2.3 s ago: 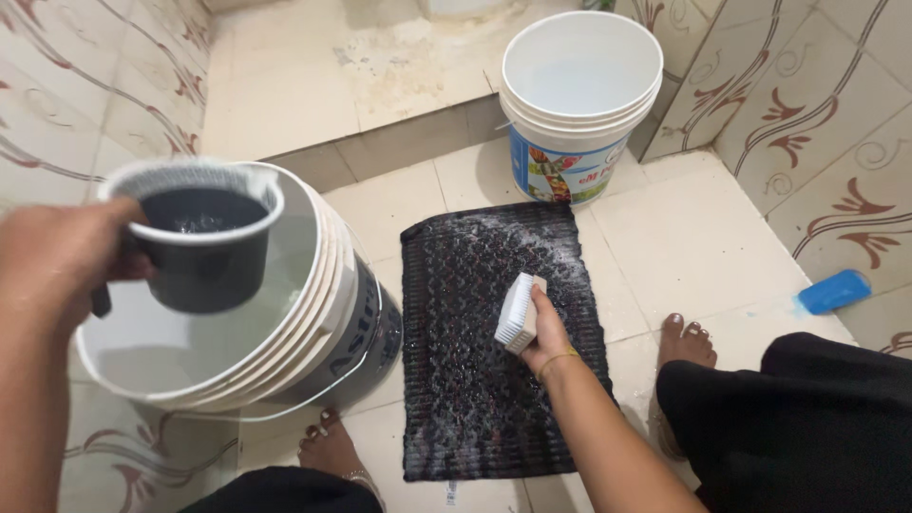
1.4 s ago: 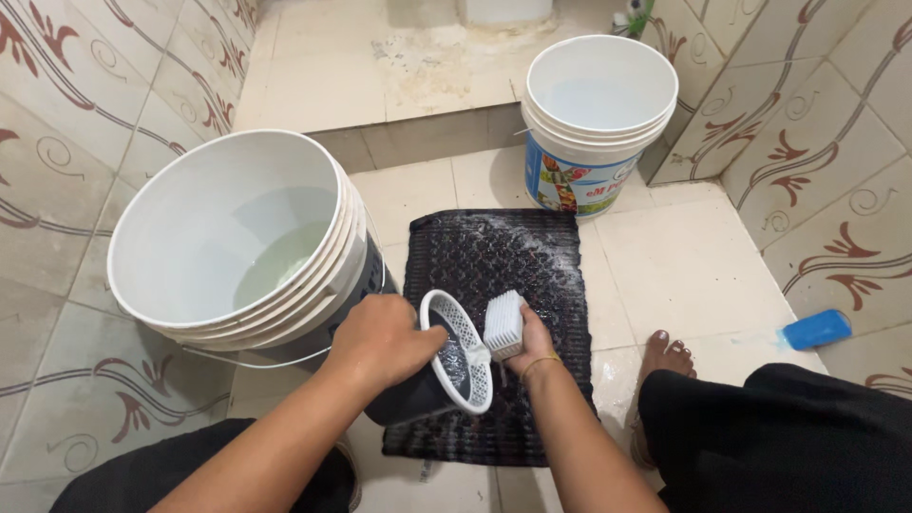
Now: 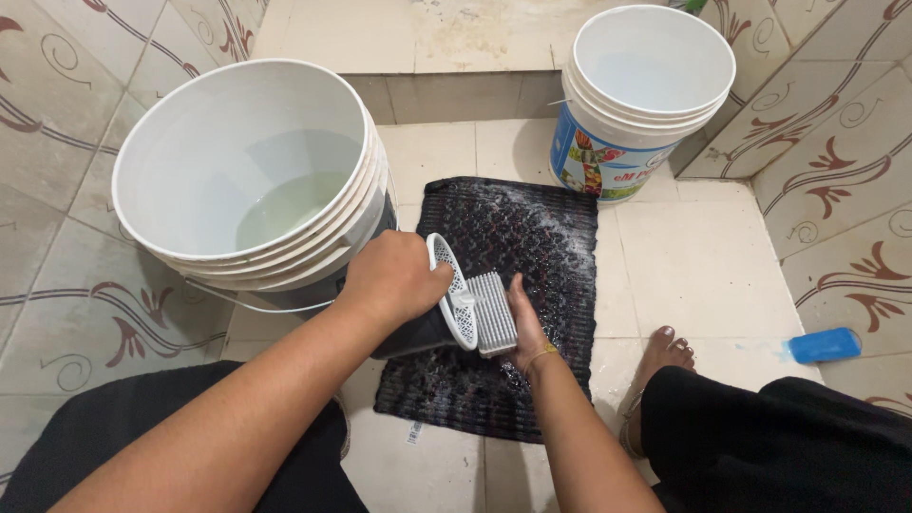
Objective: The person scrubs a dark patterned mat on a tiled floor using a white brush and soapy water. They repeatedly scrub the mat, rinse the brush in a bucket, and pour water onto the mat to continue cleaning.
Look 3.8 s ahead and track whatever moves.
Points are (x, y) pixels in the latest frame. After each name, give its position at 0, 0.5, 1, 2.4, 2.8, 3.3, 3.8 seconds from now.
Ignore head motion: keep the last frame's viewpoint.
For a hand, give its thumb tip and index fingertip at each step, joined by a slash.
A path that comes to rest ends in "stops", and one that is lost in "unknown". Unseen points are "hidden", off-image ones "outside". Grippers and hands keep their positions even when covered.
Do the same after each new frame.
dark grey mug with white rim: (432, 306) (431, 307) (433, 310) (365, 304) stops
white scrub brush: (490, 313) (489, 320) (486, 325) (480, 299) (496, 327) (476, 261) (491, 242)
left hand: (444, 268)/(414, 274) (443, 272)/(416, 276) (450, 273)/(425, 276) (434, 289)/(425, 290) (423, 291)/(416, 290) (420, 293)/(411, 292) (414, 292)/(401, 289)
right hand: (516, 278)/(479, 295) (497, 297)/(474, 309) (488, 300)/(467, 312) (471, 279)/(474, 287) (494, 303)/(504, 311) (488, 252)/(479, 252) (506, 235)/(500, 239)

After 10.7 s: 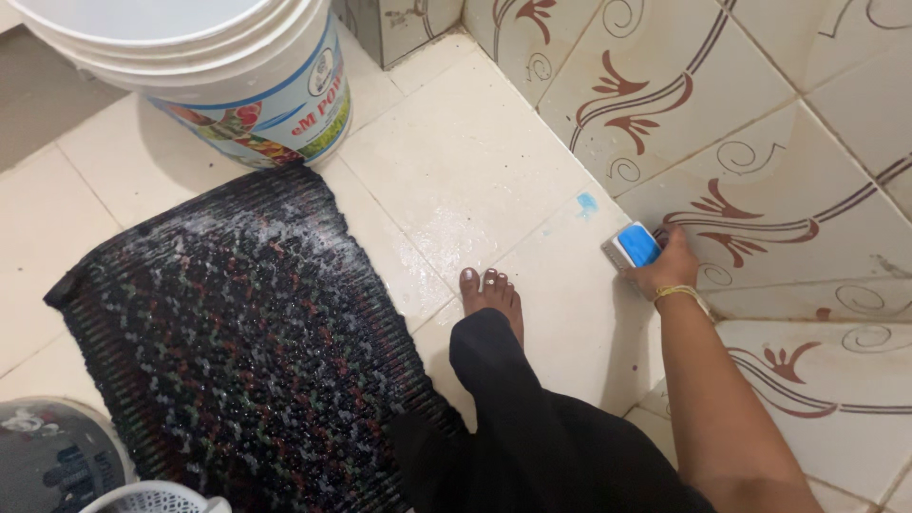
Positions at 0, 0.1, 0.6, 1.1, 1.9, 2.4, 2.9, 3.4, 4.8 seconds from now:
dark grey mug with white rim: hidden (142, 510) outside hidden hidden hidden outside outside outside
white scrub brush: (627, 249) (625, 249) (610, 241) stops
blue soap bar: (638, 244) (634, 246) (624, 231) stops
right hand: (622, 273)/(668, 228) (617, 272)/(665, 225) (622, 194)/(689, 133) unknown

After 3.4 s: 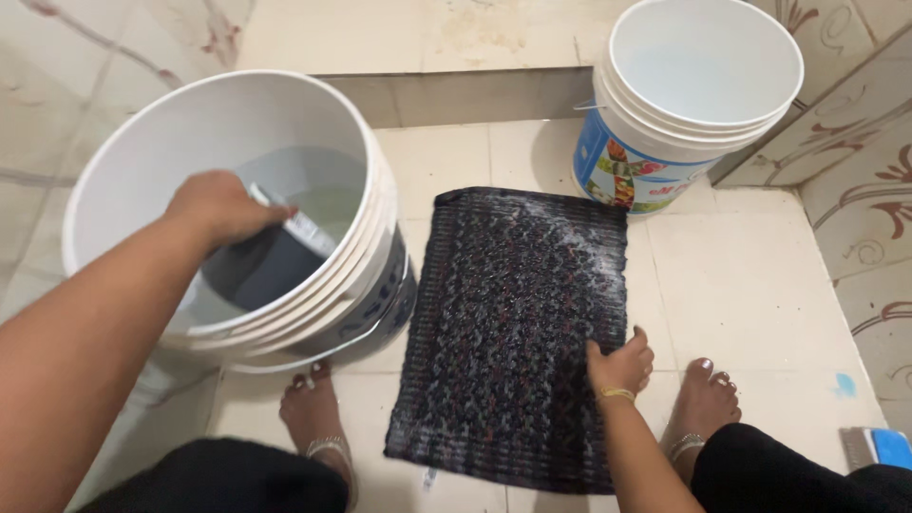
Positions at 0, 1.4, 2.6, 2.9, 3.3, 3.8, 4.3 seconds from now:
dark grey mug with white rim: (265, 254) (273, 257) (295, 239) (307, 236) (293, 245) (253, 179) (176, 115)
left hand: (291, 216)/(238, 224) (250, 210)/(243, 227) (317, 215)/(282, 219) (327, 229)/(295, 229) (292, 222)/(283, 232) (201, 160)/(203, 165) (26, 77)/(50, 97)
right hand: (590, 344)/(642, 329) (568, 292)/(604, 270) (584, 266)/(619, 251) (578, 264)/(613, 250) (578, 266)/(614, 251) (593, 255)/(629, 238) (601, 169)/(646, 117)

